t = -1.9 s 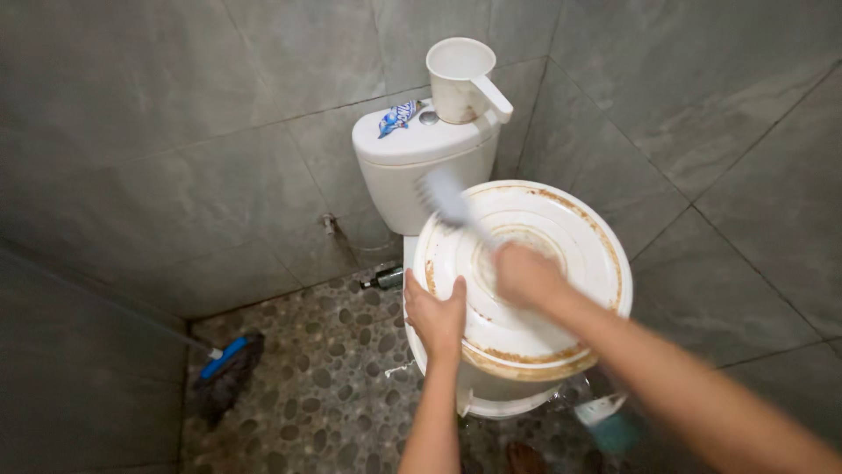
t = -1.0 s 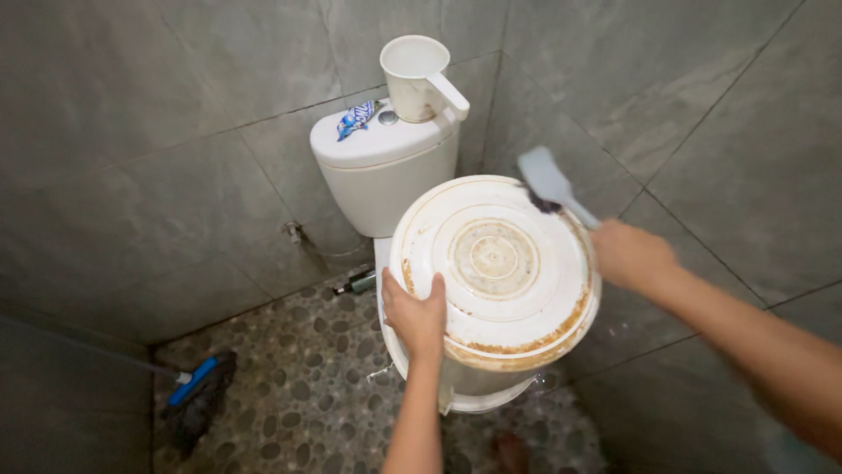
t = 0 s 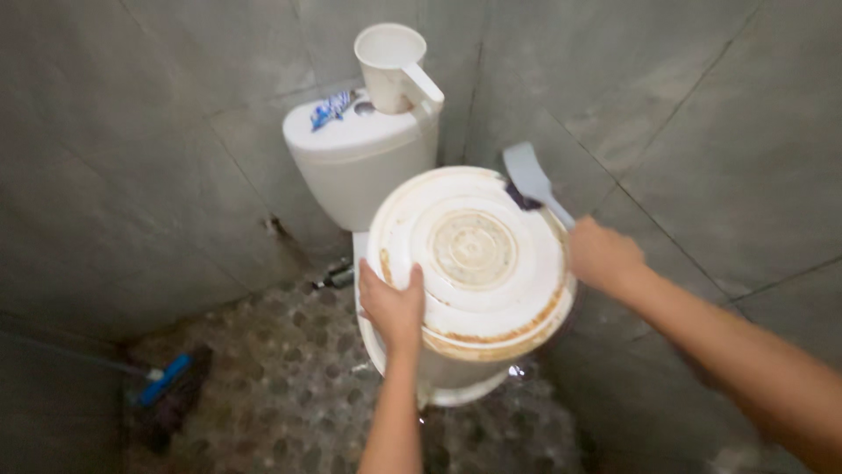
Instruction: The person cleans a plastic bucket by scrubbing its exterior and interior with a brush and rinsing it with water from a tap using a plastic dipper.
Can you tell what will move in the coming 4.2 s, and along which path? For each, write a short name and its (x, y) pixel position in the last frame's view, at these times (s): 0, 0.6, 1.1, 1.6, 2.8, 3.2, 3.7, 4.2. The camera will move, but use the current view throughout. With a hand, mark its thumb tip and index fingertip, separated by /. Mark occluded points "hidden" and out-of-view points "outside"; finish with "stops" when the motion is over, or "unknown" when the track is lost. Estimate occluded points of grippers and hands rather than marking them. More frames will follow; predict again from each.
stained white plastic bucket: (471, 274) (471, 279) (477, 288) (486, 305) (425, 271) (442, 268) stops
gray long-handled scrub brush: (570, 224) (602, 275) (608, 298) (622, 327) (543, 250) (564, 245) (604, 283) (607, 286)
left hand: (418, 267)/(360, 259) (424, 270)/(363, 268) (428, 284)/(366, 287) (432, 304)/(373, 304) (389, 278)/(333, 304) (415, 270)/(360, 305) (438, 268)/(408, 241) (444, 270)/(417, 241)
right hand: (575, 245)/(584, 247) (601, 285)/(609, 288) (609, 321)/(622, 320) (606, 323)/(594, 334) (526, 228)/(518, 245) (556, 230)/(558, 235) (577, 281)/(580, 270) (607, 304)/(616, 293)

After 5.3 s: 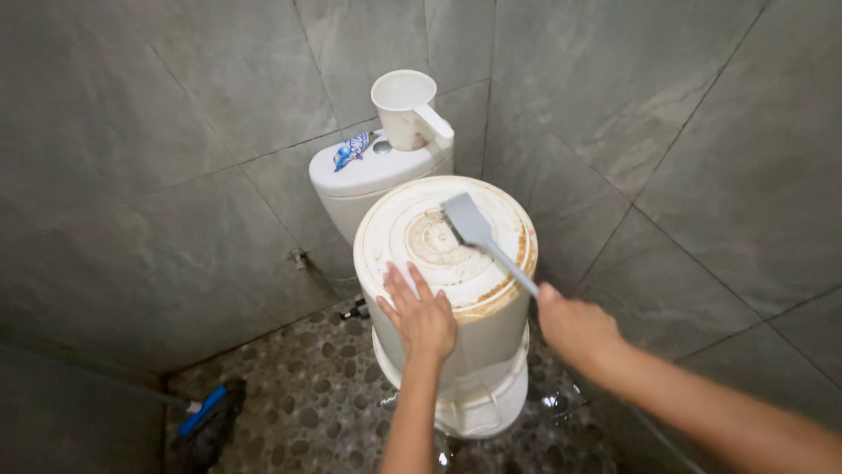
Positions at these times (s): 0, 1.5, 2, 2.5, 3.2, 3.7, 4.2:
stained white plastic bucket: (447, 284) (477, 292) (488, 292) (489, 291) (492, 294) stops
gray long-handled scrub brush: (542, 298) (533, 334) (535, 353) (523, 331) (552, 274) (555, 273) (569, 305)
left hand: (443, 291)/(407, 263) (407, 283)/(381, 289) (415, 286)/(389, 289) (419, 284)/(390, 289) (422, 289)/(393, 291) stops
right hand: (548, 302)/(553, 310) (537, 331)/(542, 348) (547, 366)/(551, 369) (534, 317)/(539, 337) (553, 263)/(558, 287) (557, 284)/(560, 271) (569, 311)/(578, 314)

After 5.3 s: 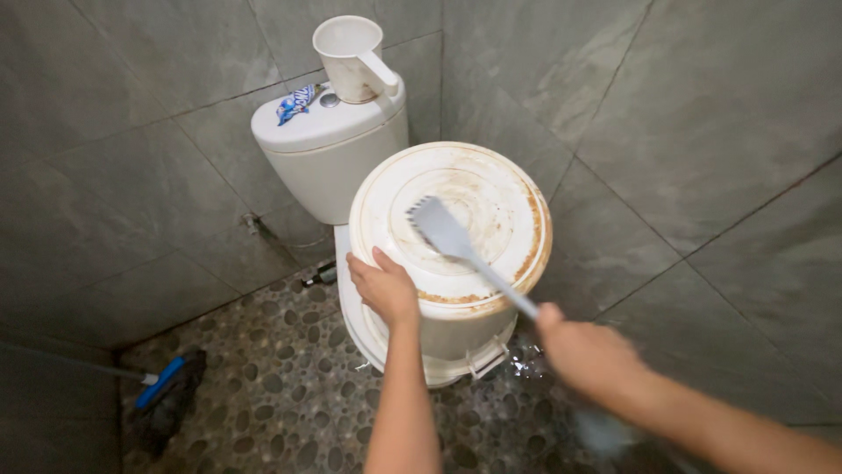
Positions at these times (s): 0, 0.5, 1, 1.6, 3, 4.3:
gray long-handled scrub brush: (538, 316) (555, 322) (525, 305) (549, 354) (571, 388) (579, 315)
left hand: (376, 251)/(350, 255) (380, 246)/(351, 249) (380, 248)/(352, 252) (379, 249)/(352, 253) (376, 250)/(348, 256) (397, 249)/(371, 207)
right hand: (550, 326)/(560, 334) (570, 322)/(582, 343) (519, 286)/(524, 314) (555, 357)/(571, 399) (587, 396)/(601, 443) (575, 321)/(624, 343)

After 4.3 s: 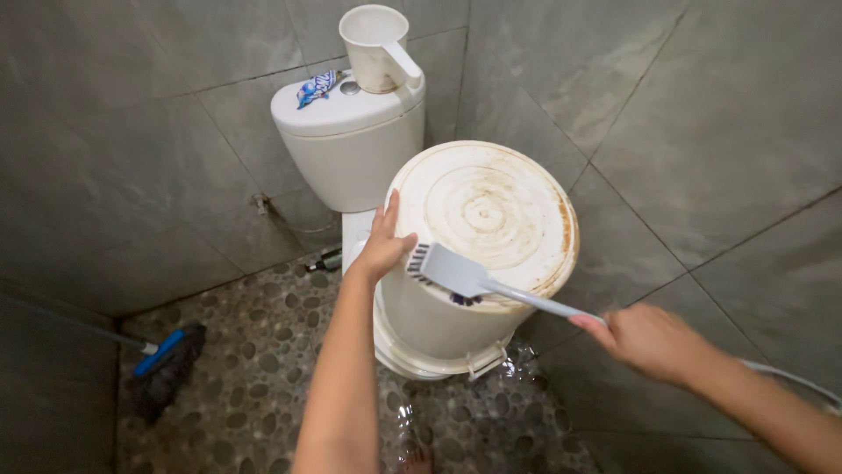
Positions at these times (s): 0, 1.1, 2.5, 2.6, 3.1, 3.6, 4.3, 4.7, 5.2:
stained white plastic bucket: (474, 250) (466, 248) (456, 264) (471, 276) (472, 285) (443, 247) (405, 229) (408, 226) (405, 221)
gray long-handled scrub brush: (595, 321) (659, 336) (625, 356) (658, 358) (579, 346) (541, 270) (545, 246) (550, 262) (531, 222)
left hand: (415, 240)/(392, 196) (407, 240)/(387, 197) (381, 249)/(353, 217) (397, 261)/(372, 224) (398, 262)/(368, 239) (362, 213)/(349, 204) (335, 214)/(310, 211) (444, 212)/(412, 180) (481, 240)/(443, 203)
right hand: (591, 327)/(638, 354) (640, 351)/(689, 365) (615, 376)/(653, 369) (640, 372)/(685, 378) (571, 356)/(576, 362) (524, 276)/(522, 295) (542, 239)/(537, 262) (539, 257)/(552, 279) (514, 211)/(523, 223)

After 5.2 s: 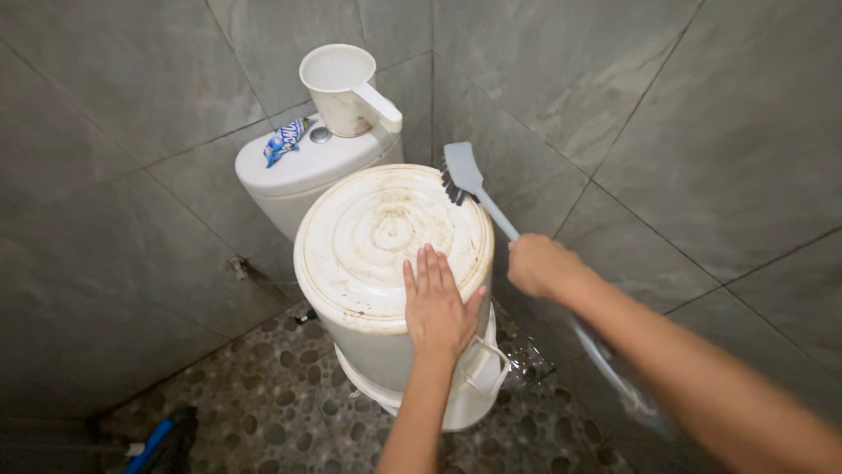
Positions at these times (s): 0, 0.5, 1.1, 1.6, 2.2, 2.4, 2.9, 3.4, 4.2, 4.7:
stained white plastic bucket: (399, 279) (404, 282) (405, 286) (402, 284) (401, 281) (402, 282) (400, 290) (411, 277) (369, 286) (382, 288)
gray long-handled scrub brush: (533, 259) (529, 237) (502, 222) (477, 209) (476, 209) (548, 226) (446, 262) (409, 237) (428, 289) (564, 352)
white plastic dipper: (342, 91) (342, 91) (342, 91) (342, 91) (342, 91) (342, 91) (342, 91) (347, 82) (498, 64) outside
left hand: (484, 288)/(436, 253) (484, 287)/(438, 252) (497, 291)/(435, 249) (493, 291)/(433, 246) (493, 286)/(435, 242) (493, 282)/(433, 241) (490, 289)/(413, 233) (483, 283)/(441, 234) (460, 282)/(438, 276) (595, 328)/(585, 330)
right hand: (513, 251)/(524, 260) (512, 250)/(520, 250) (497, 234)/(505, 230) (473, 212)/(483, 212) (479, 207)/(486, 210) (547, 227)/(551, 227) (428, 249)/(450, 267) (354, 109)/(382, 81) (559, 151)/(562, 147) outside

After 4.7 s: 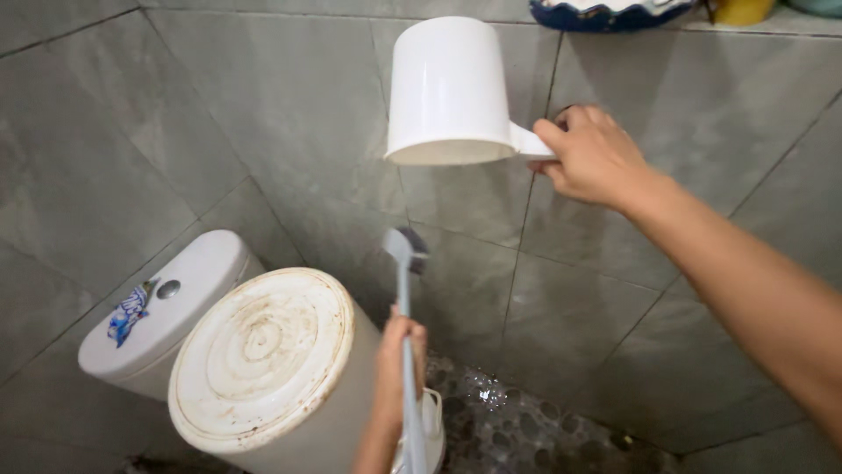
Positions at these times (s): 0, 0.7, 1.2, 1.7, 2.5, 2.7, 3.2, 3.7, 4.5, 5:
gray long-handled scrub brush: (408, 355) (509, 300) (476, 324) (438, 377) (428, 393) (430, 396) (426, 397) (436, 382) (439, 380) (432, 386)
white plastic dipper: (451, 95) (490, 113) (624, 321) (569, 354) (517, 342) (519, 342) (533, 328) (536, 329) (539, 334) (546, 342)
left hand: (419, 328)/(418, 332) (519, 241)/(528, 245) (478, 306)/(479, 307) (429, 366)/(450, 355) (420, 377)/(440, 378) (423, 379)/(442, 385) (421, 380)/(438, 384) (434, 353)/(433, 365) (436, 358)/(437, 369) (432, 358)/(431, 365)
right hand: (533, 165)/(541, 141) (555, 223)/(560, 184) (678, 396)/(681, 403) (577, 384)/(587, 398) (517, 345)/(518, 355) (516, 342)/(518, 352) (532, 328)/(539, 340) (532, 323)/(540, 335) (535, 328)/(540, 336) (541, 328)/(547, 335)

